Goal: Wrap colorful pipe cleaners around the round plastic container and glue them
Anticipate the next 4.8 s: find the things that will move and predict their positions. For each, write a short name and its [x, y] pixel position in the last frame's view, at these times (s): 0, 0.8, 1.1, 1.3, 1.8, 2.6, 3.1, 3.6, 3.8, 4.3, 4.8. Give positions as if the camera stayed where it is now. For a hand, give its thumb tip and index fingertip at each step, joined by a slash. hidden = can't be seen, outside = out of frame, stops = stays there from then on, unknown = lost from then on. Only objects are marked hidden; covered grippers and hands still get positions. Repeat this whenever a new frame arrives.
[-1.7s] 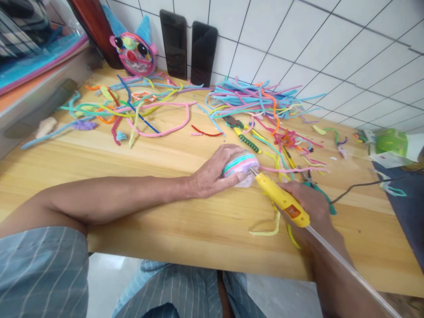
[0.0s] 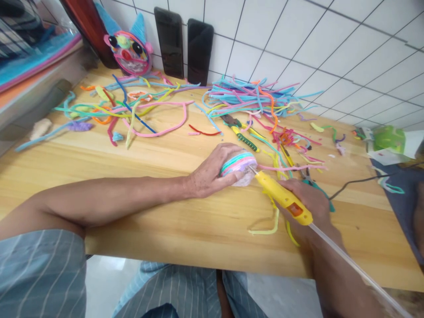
round plastic container wrapped in pipe cleaners: [239, 167] [238, 167] [238, 167] [238, 168] [241, 182] [240, 177] stops
yellow hot glue gun: [285, 199] [337, 188] [354, 184] [365, 182] stops
long pink pipe cleaner: [290, 169] [290, 169] [290, 169] [290, 169] [283, 169] [290, 157] [288, 156] [285, 144] stops
left hand: [240, 177]/[247, 152] [237, 177]/[241, 150] [239, 180]/[240, 150] [239, 181]/[239, 151] [242, 199]/[251, 166] [241, 191]/[248, 161] [242, 189]/[247, 159] [243, 189]/[246, 161] [243, 190]/[247, 160] [245, 189]/[247, 161] [243, 180]/[246, 162]

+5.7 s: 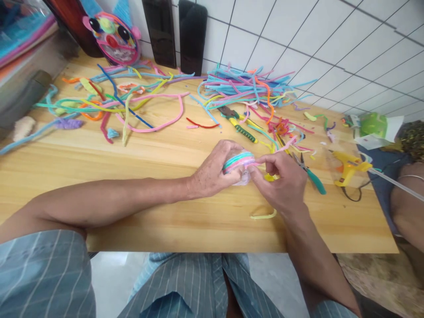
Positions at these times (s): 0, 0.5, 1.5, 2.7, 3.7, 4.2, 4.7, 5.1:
long pink pipe cleaner: [283, 149] [280, 147] [283, 150] [273, 150] [276, 145] [282, 144] [286, 144] [282, 141]
left hand: [240, 171]/[243, 153] [239, 171]/[242, 154] [241, 172]/[246, 155] [239, 167]/[236, 150] [234, 155]/[237, 144] [240, 154]/[235, 144] [237, 161]/[238, 144] [244, 157]/[236, 147]
right hand: [251, 165]/[254, 166] [253, 163]/[253, 168] [252, 167]/[253, 169] [245, 174]/[244, 160] [235, 171]/[242, 153] [236, 171]/[243, 152] [234, 174]/[250, 150] [242, 170]/[246, 150]

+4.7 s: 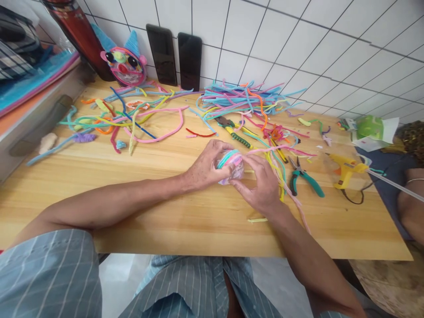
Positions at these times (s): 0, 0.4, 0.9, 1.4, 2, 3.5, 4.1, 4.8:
long pink pipe cleaner: [274, 148] [270, 146] [268, 145] [266, 147] [264, 147] [257, 146] [260, 147] [261, 145]
left hand: [232, 165]/[233, 150] [237, 162]/[231, 153] [238, 166]/[235, 154] [238, 172]/[236, 157] [239, 171]/[235, 158] [238, 171]/[233, 155] [238, 171]/[235, 156] [238, 167]/[233, 156]
right hand: [230, 178]/[241, 155] [237, 174]/[239, 156] [242, 165]/[238, 164] [242, 166]/[241, 169] [244, 166]/[241, 169] [246, 167]/[239, 165] [246, 164]/[241, 164] [246, 160]/[247, 162]

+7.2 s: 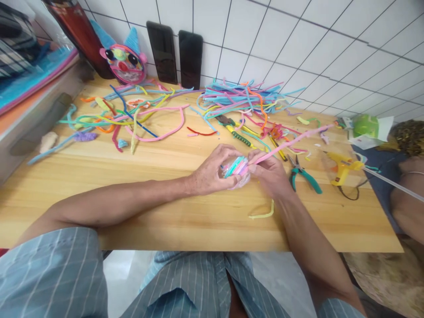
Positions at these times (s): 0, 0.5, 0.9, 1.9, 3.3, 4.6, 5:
long pink pipe cleaner: [289, 143] [279, 138] [277, 139] [278, 137] [280, 134] [277, 138] [277, 137]

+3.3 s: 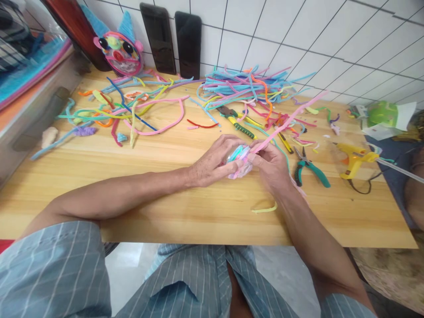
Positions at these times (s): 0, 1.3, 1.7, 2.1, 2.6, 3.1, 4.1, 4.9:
long pink pipe cleaner: [286, 123] [283, 128] [283, 126] [283, 126] [280, 125] [277, 127] [284, 131] [289, 135]
left hand: [241, 166]/[248, 147] [239, 174]/[252, 150] [242, 173]/[251, 149] [242, 174]/[249, 146] [245, 174]/[247, 146] [243, 169]/[249, 147] stops

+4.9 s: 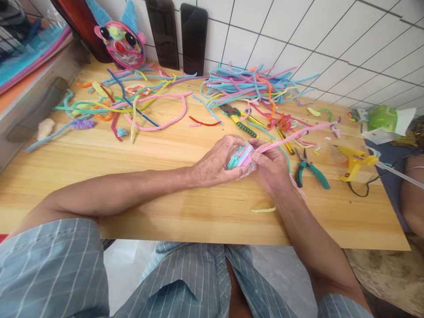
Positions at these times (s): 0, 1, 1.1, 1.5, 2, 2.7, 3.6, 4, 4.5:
long pink pipe cleaner: [294, 135] [290, 134] [294, 132] [287, 133] [288, 138] [287, 139] stops
left hand: [244, 171]/[246, 147] [246, 171]/[250, 147] [247, 169]/[248, 147] [247, 171]/[255, 145] [245, 172]/[251, 148] [250, 172]/[254, 146] [245, 171]/[246, 146] stops

